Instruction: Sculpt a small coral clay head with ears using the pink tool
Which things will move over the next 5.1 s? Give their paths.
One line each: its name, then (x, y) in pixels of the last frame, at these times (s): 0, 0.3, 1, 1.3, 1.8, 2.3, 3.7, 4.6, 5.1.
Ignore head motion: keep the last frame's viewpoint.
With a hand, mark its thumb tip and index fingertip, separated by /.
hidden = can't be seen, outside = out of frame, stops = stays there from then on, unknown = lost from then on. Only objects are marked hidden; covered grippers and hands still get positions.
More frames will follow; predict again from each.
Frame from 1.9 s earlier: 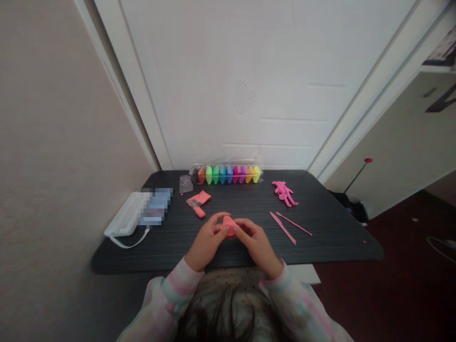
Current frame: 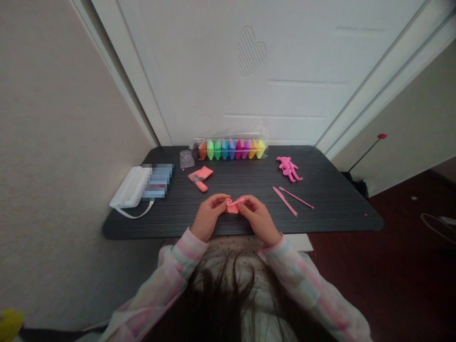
right hand: (238, 205)/(237, 204) (238, 202)/(238, 201) (231, 211)/(230, 194) (235, 209)/(230, 197) (236, 206)/(238, 202) (236, 207)/(232, 203) (235, 207)/(235, 202) (236, 205)/(236, 196) (237, 206)/(233, 201)

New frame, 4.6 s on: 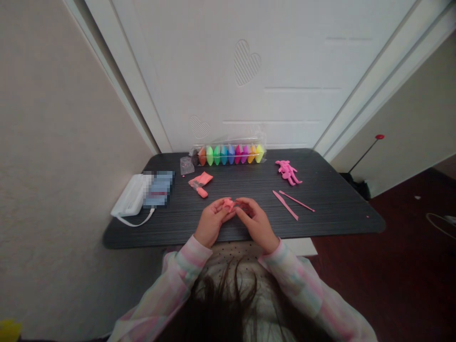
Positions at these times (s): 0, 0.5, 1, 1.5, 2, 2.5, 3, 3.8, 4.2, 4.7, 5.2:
coral clay lump: (228, 205) (230, 205) (229, 207) (225, 206) (228, 211) (234, 207) (232, 209) (233, 212) (234, 208) (236, 207) (235, 211)
left hand: (232, 207)/(231, 200) (234, 207)/(236, 203) (229, 205)/(232, 202) (226, 209)/(229, 199) (228, 217)/(229, 197) (234, 210)/(231, 199) (234, 212)/(234, 201) (233, 208)/(232, 207) (223, 204)/(230, 201) (233, 209)/(235, 200) (232, 209)/(229, 208)
right hand: (237, 211)/(236, 202) (237, 211)/(234, 207) (241, 209)/(238, 204) (241, 209)/(238, 204) (230, 216)/(227, 207) (238, 210)/(235, 204) (234, 217)/(229, 206) (238, 210)/(236, 214) (240, 209)/(238, 209) (237, 212)/(234, 207) (232, 218)/(232, 213)

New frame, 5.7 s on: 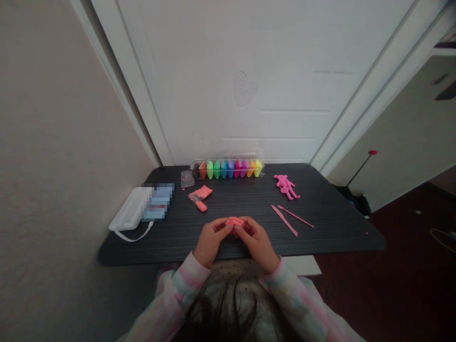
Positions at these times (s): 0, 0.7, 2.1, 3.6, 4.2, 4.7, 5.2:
coral clay lump: (234, 224) (234, 226) (233, 229) (233, 225) (227, 226) (226, 205) hidden
left hand: (234, 224)/(239, 222) (236, 226)/(236, 220) (231, 224)/(232, 223) (235, 225)/(235, 216) (230, 215)/(228, 216) (224, 188)/(224, 200) (236, 194)/(241, 194)
right hand: (235, 227)/(232, 224) (238, 223)/(238, 224) (239, 225)/(238, 223) (237, 224)/(239, 222) (239, 216)/(233, 216) (232, 185)/(227, 184) (230, 190)/(226, 181)

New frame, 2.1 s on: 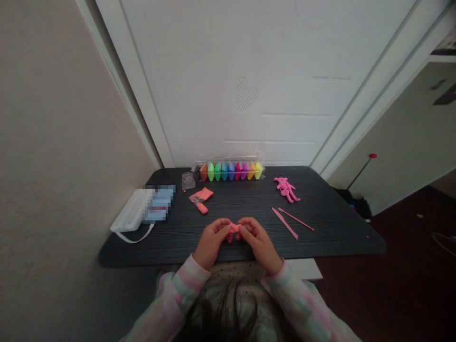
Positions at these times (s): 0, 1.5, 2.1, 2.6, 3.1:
coral clay lump: (234, 231) (234, 226) (228, 227) (227, 206) hidden
left hand: (232, 226)/(233, 225) (236, 227)/(236, 218) (231, 217)/(229, 217) (225, 189)/(225, 201) (237, 196)/(242, 195)
right hand: (240, 227)/(238, 225) (238, 226)/(239, 223) (240, 217)/(234, 217) (233, 187)/(228, 186) (231, 191)/(227, 183)

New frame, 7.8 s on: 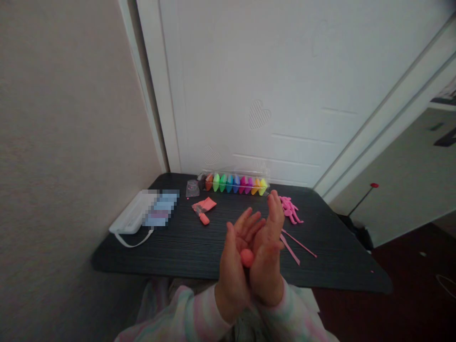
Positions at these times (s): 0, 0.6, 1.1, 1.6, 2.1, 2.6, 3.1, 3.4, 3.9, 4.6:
coral clay lump: (247, 257) (232, 241) (240, 235) (240, 240) (240, 240) (240, 238) (237, 238) (238, 238) (239, 239) (242, 242)
oblong coral clay piece: (204, 219) (204, 219) (204, 219) (204, 219) (204, 219) (204, 219) (206, 218) (207, 218) (212, 221) (221, 232)
left hand: (229, 221)/(250, 213) (233, 217)/(236, 215) (231, 224)/(235, 221) (237, 235)/(238, 231) (239, 236)/(240, 231) (233, 233)/(232, 226) (210, 223)/(210, 212) (208, 224)/(211, 215) (212, 227)/(214, 215) (225, 238)/(223, 231)
right hand: (266, 233)/(271, 199) (242, 255)/(240, 238) (241, 243)/(240, 233) (238, 248)/(237, 235) (238, 248)/(237, 235) (240, 243)/(240, 237) (238, 244)/(237, 231) stops

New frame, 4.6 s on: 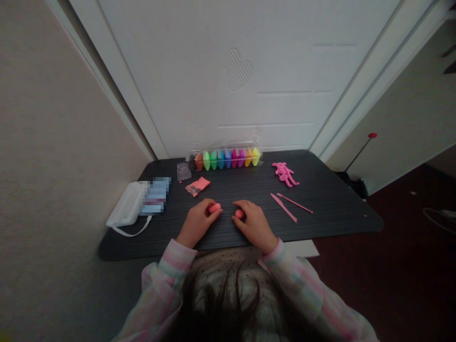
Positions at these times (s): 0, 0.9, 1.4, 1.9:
oblong coral clay piece: (214, 208) (201, 203) (187, 209) (187, 209)
left hand: (221, 212)/(218, 207) (206, 205)/(204, 197) unknown
right hand: (234, 218)/(233, 205) (227, 206)/(224, 195) (201, 247)/(193, 204) unknown

